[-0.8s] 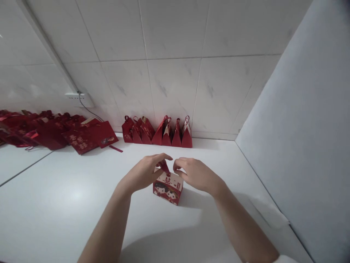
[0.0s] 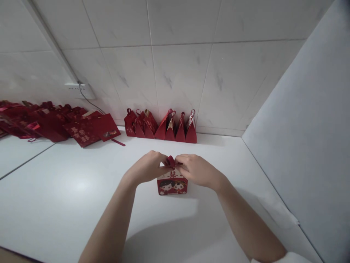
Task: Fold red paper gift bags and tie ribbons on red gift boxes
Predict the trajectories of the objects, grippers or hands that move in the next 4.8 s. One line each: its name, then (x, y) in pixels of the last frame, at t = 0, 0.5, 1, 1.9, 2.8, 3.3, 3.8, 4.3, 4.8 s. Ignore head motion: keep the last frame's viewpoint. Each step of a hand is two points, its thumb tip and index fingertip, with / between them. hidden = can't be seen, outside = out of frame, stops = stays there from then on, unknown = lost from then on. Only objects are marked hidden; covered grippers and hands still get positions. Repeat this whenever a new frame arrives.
left hand: (170, 168)/(171, 170) (172, 170)/(169, 174) (170, 170)/(171, 172) (169, 169)/(172, 170) (170, 171)/(171, 171) (174, 169)/(165, 174) stops
right hand: (180, 166)/(181, 171) (175, 171)/(174, 175) (178, 169)/(176, 175) (182, 168)/(183, 170) (181, 168)/(178, 167) (179, 162)/(176, 163) (190, 166)/(187, 166) (191, 165)/(187, 167) (191, 160)/(186, 159)

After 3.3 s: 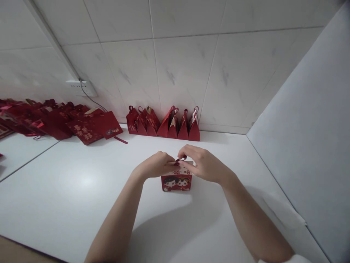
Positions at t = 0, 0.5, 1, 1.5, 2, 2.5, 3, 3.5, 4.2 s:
red and cream gift box with cartoon wedding couple: (177, 178) (177, 177) (176, 177) (176, 176) (176, 177) (175, 177) (184, 162) (179, 132) (181, 136)
left hand: (177, 168)/(168, 172) (178, 169)/(166, 173) (178, 169)/(165, 172) (177, 168)/(166, 173) (177, 169)/(164, 171) (177, 170)/(165, 172) (173, 154)/(172, 145) (162, 138)/(171, 138) (163, 138)/(175, 145)
right hand: (184, 161)/(180, 162) (194, 165)/(191, 165) (195, 163)/(192, 165) (195, 159)/(190, 157) (196, 160)/(196, 165) (192, 169)/(190, 166) (196, 144)/(196, 149) (202, 135)/(207, 125) (191, 143)/(185, 136)

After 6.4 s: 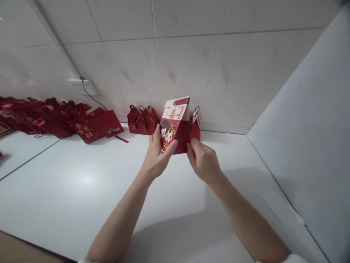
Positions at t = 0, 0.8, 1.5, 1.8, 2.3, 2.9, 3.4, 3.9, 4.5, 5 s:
red and cream gift box with cartoon wedding couple: (175, 128) (190, 143) (180, 128) (179, 131) (181, 133) (180, 156) (184, 159) (189, 157) (189, 157) (182, 151)
right hand: (189, 146)/(192, 154) (205, 137)/(199, 138) (193, 140)/(189, 134) (190, 146)/(186, 137) (191, 147)/(188, 140) (193, 158)/(188, 153) (196, 158)/(190, 153) (204, 157)/(196, 151) (205, 157)/(195, 148) (196, 155)/(190, 148)

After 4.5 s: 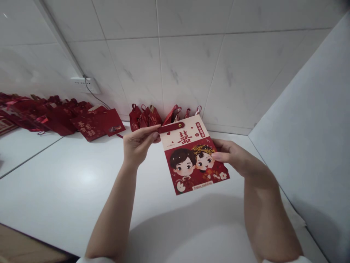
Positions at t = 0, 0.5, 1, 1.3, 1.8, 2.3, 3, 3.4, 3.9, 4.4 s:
red and cream gift box with cartoon wedding couple: (192, 156) (185, 150) (180, 150) (180, 150) (181, 157) (180, 159) (183, 139) stops
left hand: (157, 134)/(157, 126) (158, 128)/(157, 123) (157, 128)/(157, 125) (156, 128)/(158, 130) (161, 132)/(163, 135) (163, 133)/(164, 137) (171, 141)/(174, 141) (174, 139)/(173, 156) (179, 156)/(178, 154) (182, 150)/(176, 155)
right hand: (209, 155)/(198, 146) (199, 153)/(193, 147) (194, 155)/(189, 150) (194, 155)/(188, 148) (195, 161)/(188, 156) (198, 148)/(199, 157) (208, 130)/(192, 134) (196, 142)/(194, 152) (195, 144)/(196, 156) (194, 144)/(196, 155)

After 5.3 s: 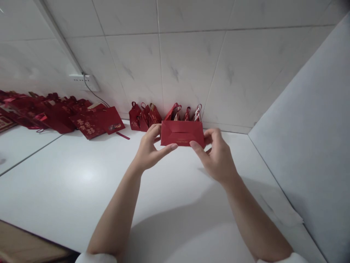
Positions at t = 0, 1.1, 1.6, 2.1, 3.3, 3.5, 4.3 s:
red and cream gift box with cartoon wedding couple: (182, 134) (190, 151) (188, 148) (188, 148) (184, 144) (178, 129) (168, 135)
left hand: (177, 146)/(172, 128) (182, 169)/(173, 154) (180, 163)/(178, 126) (180, 164)/(178, 131) (174, 158)/(174, 123) (148, 123)/(166, 123) (158, 133)/(159, 124)
right hand: (191, 144)/(199, 138) (188, 165)/(189, 130) (189, 167)/(188, 133) (191, 162)/(190, 131) (189, 155)/(189, 129) (191, 150)/(177, 143) (183, 168)/(184, 134)

